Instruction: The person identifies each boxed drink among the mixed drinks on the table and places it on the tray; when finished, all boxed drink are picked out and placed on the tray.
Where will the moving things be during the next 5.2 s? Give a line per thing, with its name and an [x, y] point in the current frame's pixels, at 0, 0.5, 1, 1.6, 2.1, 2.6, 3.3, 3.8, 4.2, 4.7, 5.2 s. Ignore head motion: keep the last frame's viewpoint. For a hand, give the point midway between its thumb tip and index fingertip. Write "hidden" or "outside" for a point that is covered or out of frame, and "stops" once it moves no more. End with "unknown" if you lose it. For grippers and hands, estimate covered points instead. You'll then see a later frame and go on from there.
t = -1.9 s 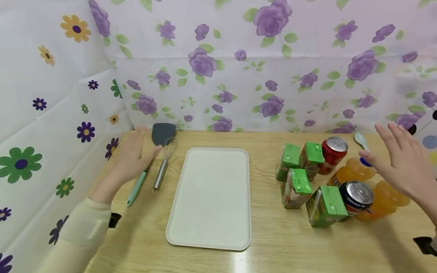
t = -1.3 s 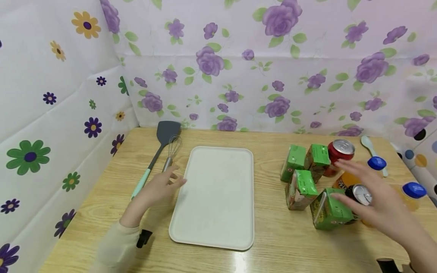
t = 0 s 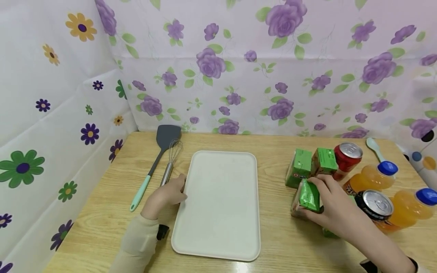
green and pink drink carton: [305, 199] [299, 204] [287, 189] [241, 172] [216, 160] [204, 159] stops
green drink carton: [332, 226] [332, 226] [332, 226] [332, 226] [332, 226] [332, 226] [332, 226] [332, 226] [332, 226] [332, 226] [342, 219]
right hand: [299, 195] [292, 200] [280, 184] [235, 165] [209, 154] [197, 151] [200, 147] [228, 162] [273, 192] [325, 207] [332, 209]

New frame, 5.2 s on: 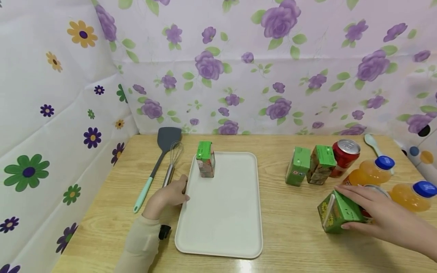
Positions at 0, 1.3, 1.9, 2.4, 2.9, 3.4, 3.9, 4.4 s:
green drink carton: [339, 212] [323, 209] [282, 190] [253, 172] [237, 159] [232, 159] stops
right hand: [331, 204] [317, 205] [276, 183] [246, 165] [230, 153] [223, 152] [224, 148] [237, 154]

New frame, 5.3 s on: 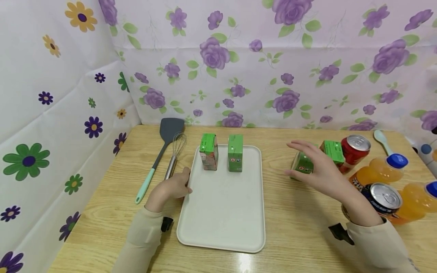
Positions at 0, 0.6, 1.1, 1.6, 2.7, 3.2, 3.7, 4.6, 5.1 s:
green drink carton: [302, 163] [304, 162] [302, 162] [302, 165] [267, 178] [239, 187] [214, 191] [207, 191] [208, 190]
right hand: [283, 157] [296, 151] [294, 154] [292, 160] [258, 173] [229, 183] [203, 186] [198, 186] [232, 186]

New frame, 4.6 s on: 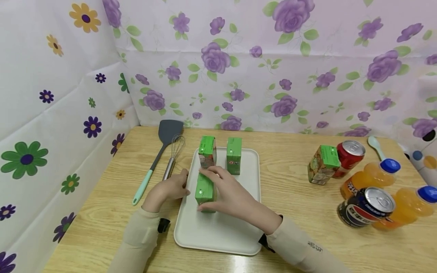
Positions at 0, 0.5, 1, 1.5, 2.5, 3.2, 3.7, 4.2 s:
green and brown drink carton: [324, 165] [324, 165] [324, 165] [324, 165] [321, 166] [319, 165] [290, 173] [259, 184]
right hand: [197, 187] [231, 188] [274, 174] [301, 158] [314, 157] [309, 158] [279, 165] [250, 177]

